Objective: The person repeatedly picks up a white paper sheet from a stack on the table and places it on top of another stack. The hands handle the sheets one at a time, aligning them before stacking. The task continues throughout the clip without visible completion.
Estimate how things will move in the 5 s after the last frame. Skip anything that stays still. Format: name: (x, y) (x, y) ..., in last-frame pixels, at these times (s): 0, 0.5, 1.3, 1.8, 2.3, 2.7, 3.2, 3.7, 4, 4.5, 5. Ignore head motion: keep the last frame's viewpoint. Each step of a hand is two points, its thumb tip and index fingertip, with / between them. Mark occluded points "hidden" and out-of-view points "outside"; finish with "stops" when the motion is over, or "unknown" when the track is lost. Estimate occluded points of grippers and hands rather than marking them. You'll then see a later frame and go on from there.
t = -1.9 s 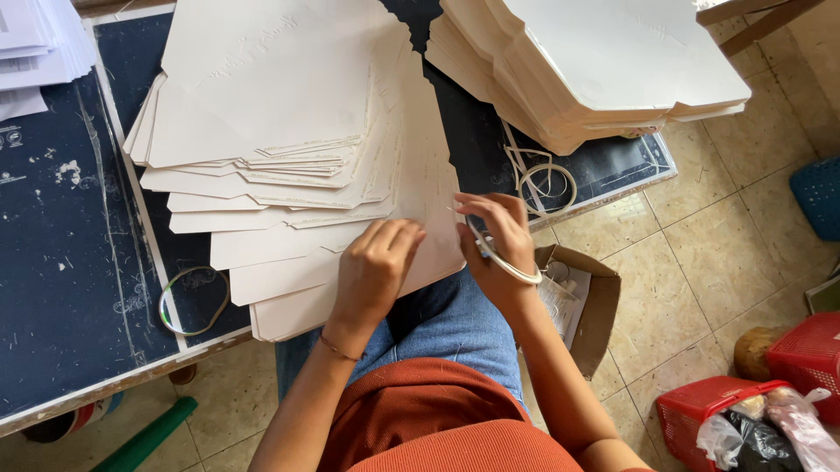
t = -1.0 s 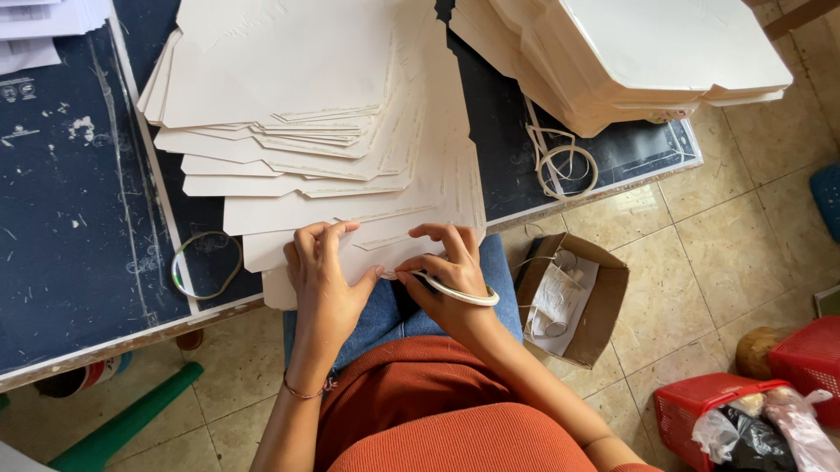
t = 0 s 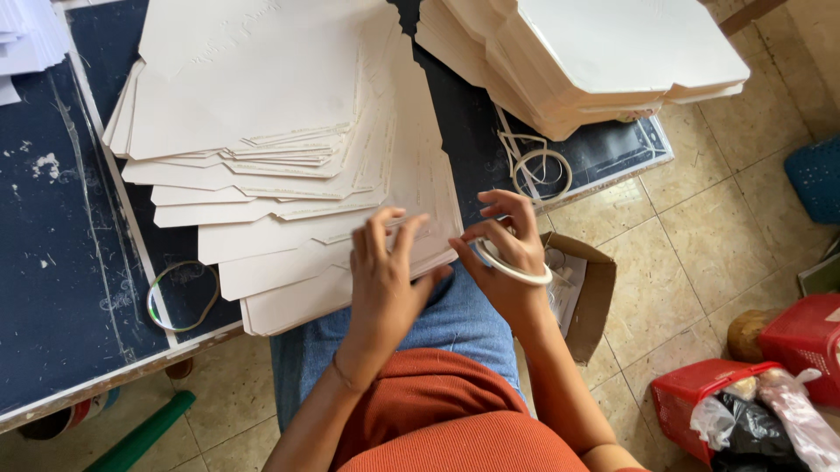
thin white tape roll: (512, 264) (480, 251) (464, 287) (461, 290) (513, 253) (506, 253) (478, 263) (474, 294) (454, 302) (476, 288) (518, 256)
left hand: (446, 277)/(424, 220) (411, 233)/(393, 176) (387, 256)/(351, 181) (377, 283)/(332, 206) (416, 268)/(372, 187) (352, 220)/(366, 203) (409, 245)/(377, 179) (410, 246)/(377, 180) (382, 269)/(352, 195) (379, 291)/(342, 222) (435, 264)/(397, 196)
right hand: (453, 236)/(466, 239) (431, 227)/(437, 226) (403, 274)/(408, 268) (408, 265)/(407, 259) (460, 235)/(476, 236) (444, 224)/(456, 220) (427, 237)/(431, 238) (429, 259)/(430, 257) (392, 288)/(397, 281) (418, 264)/(425, 258) (461, 239)/(479, 238)

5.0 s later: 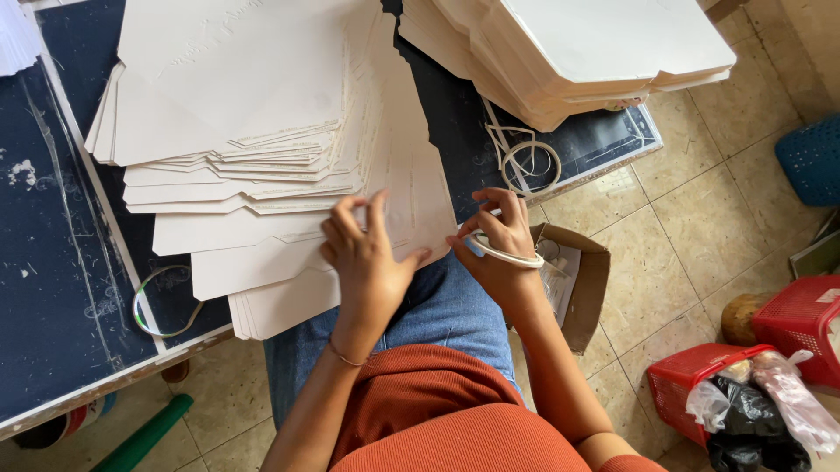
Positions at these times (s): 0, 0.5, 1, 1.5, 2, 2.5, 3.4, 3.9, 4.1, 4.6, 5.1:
thin white tape roll: (507, 250) (477, 251) (460, 245) (464, 257) (462, 263) (433, 282) (476, 254) (477, 262) (481, 269) (482, 293) (423, 300)
fanned stack of white die-cut sheets: (269, 147) (263, 131) (265, 135) (269, 142) stops
left hand: (424, 261)/(383, 194) (313, 216)/(332, 202) (308, 223)/(324, 175) (397, 234)/(356, 161) (397, 236)/(356, 164) (352, 243)/(310, 169) (327, 270)/(278, 201) (404, 250)/(371, 183) (408, 247)/(373, 180) (405, 247)/(374, 184) (354, 294)/(306, 225)
right hand: (449, 235)/(466, 234) (413, 226)/(420, 221) (401, 219)/(411, 220) (412, 229)/(418, 231) (419, 233)/(422, 231) (371, 262)/(371, 258) (417, 238)/(432, 238) (428, 242)/(433, 239) (427, 242)/(433, 241) (426, 263)/(430, 261) (361, 289)/(369, 287)

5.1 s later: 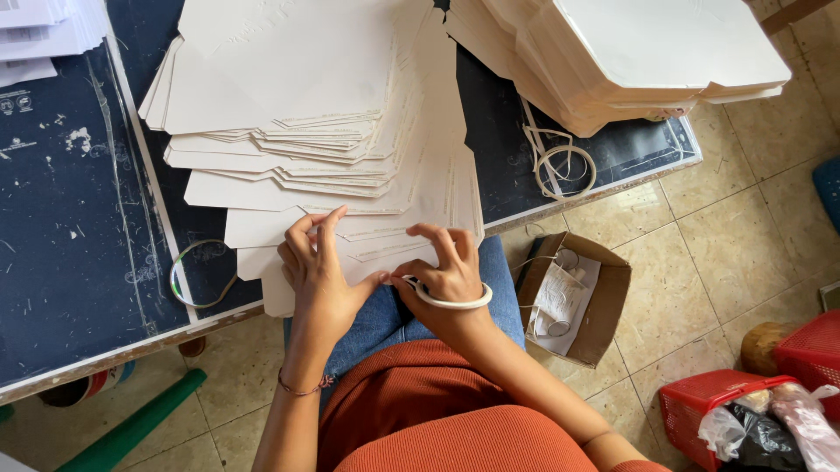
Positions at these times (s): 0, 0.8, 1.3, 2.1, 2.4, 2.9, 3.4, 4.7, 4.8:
thin white tape roll: (453, 292) (538, 260) (501, 253) (475, 288) (454, 292) (532, 256) (551, 261) (460, 290) (453, 291)
left hand: (384, 282)/(344, 209) (470, 272)/(453, 204) (427, 234)/(405, 167) (394, 252)/(371, 180) (381, 282)/(343, 211) (399, 274)/(370, 204) (366, 238)/(374, 218) (372, 271)/(339, 208) (369, 276)/(337, 214)
right hand: (393, 277)/(401, 275) (484, 232)/(494, 233) (451, 227)/(457, 224) (413, 270)/(417, 267) (392, 275)/(396, 272) (474, 240)/(487, 240) (487, 221)/(499, 226) (399, 276)/(404, 271) (389, 277)/(395, 274)

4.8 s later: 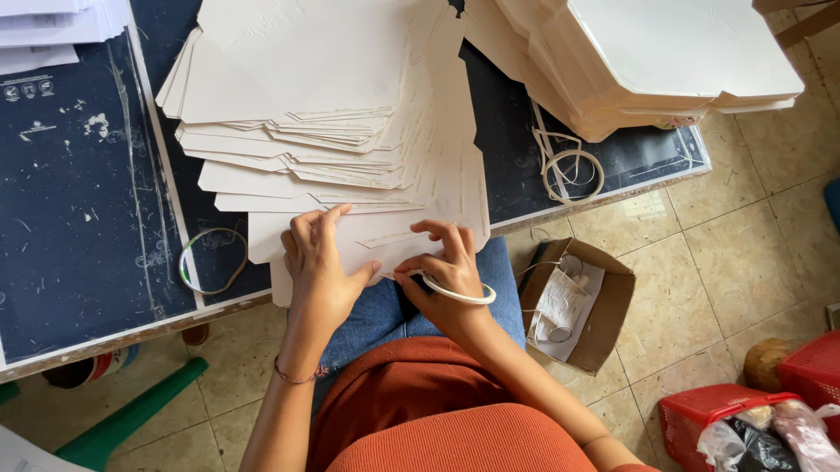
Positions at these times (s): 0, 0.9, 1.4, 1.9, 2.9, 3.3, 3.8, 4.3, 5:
thin white tape roll: (458, 288) (534, 255) (505, 250) (510, 275) (538, 263) (542, 261) (515, 249) (512, 243) (454, 272)
left hand: (376, 270)/(347, 208) (461, 270)/(441, 207) (430, 244)/(411, 185) (444, 236)/(416, 184) (396, 278)/(369, 218) (474, 273)/(459, 215) (375, 199)/(396, 192) (432, 223)/(416, 168) (366, 241)/(340, 176)
right hand: (395, 272)/(401, 269) (487, 234)/(500, 238) (457, 228)/(461, 225) (460, 240)/(463, 239) (485, 246)/(496, 242) (493, 234)/(504, 237) (467, 220)/(470, 217) (464, 213)/(471, 211) (394, 255)/(399, 252)

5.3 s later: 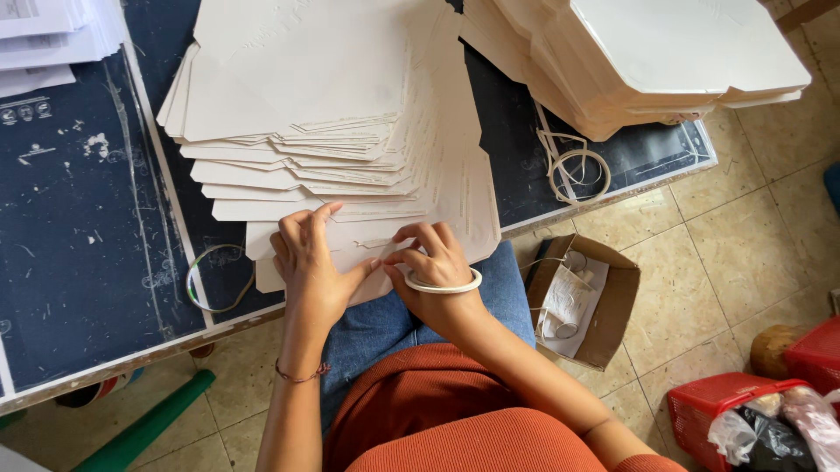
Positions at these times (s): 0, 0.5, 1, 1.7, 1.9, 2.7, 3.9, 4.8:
thin white tape roll: (442, 279) (525, 257) (527, 265) (474, 298) (476, 301) (572, 271) (526, 290) (561, 261)
left hand: (379, 267)/(338, 207) (383, 268)/(355, 216) (457, 249)/(432, 193) (398, 283)/(372, 220) (406, 282)/(372, 221) (407, 254)/(415, 226) (445, 234)/(427, 185) (408, 281)/(383, 222)
right hand: (386, 266)/(392, 265) (470, 239)/(486, 241) (480, 241)/(487, 242) (416, 281)/(420, 278) (416, 277)/(420, 277) (513, 228)/(525, 233) (468, 261)/(472, 256) (502, 237)/(517, 240)

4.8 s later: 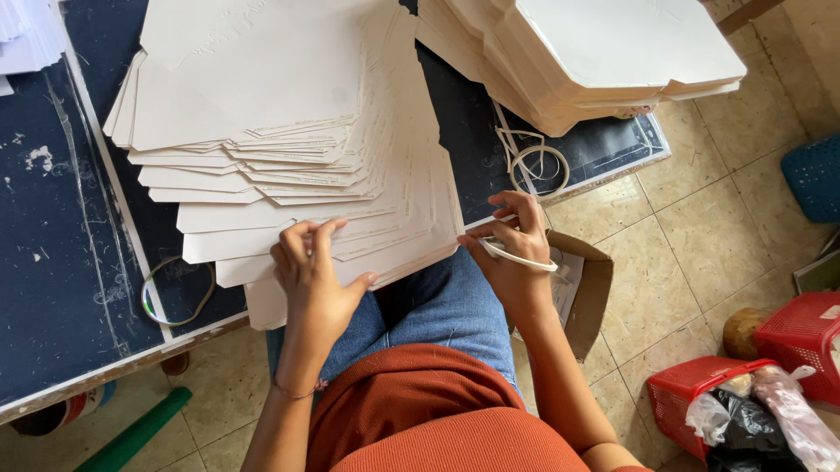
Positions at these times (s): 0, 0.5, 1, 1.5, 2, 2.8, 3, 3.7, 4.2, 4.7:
thin white tape roll: (517, 254) (528, 258) (493, 252) (496, 284) (438, 289) (509, 253) (518, 253) (489, 255) (485, 280) (457, 290)
left hand: (372, 282)/(343, 225) (360, 248)/(365, 223) (407, 235)/(385, 169) (419, 235)/(387, 177) (357, 282)/(322, 221) (433, 259)/(394, 198) (389, 250)/(398, 221) (420, 236)/(395, 195) (424, 235)/(397, 199) (373, 246)/(353, 197)
right hand: (460, 234)/(475, 236) (465, 218)/(483, 224) (442, 226)/(449, 224) (446, 252)/(450, 250) (374, 277)/(382, 274) (455, 237)/(472, 239) (459, 219)/(473, 222) (443, 229)/(448, 230) (441, 241)/(440, 237) (398, 273)/(402, 267)

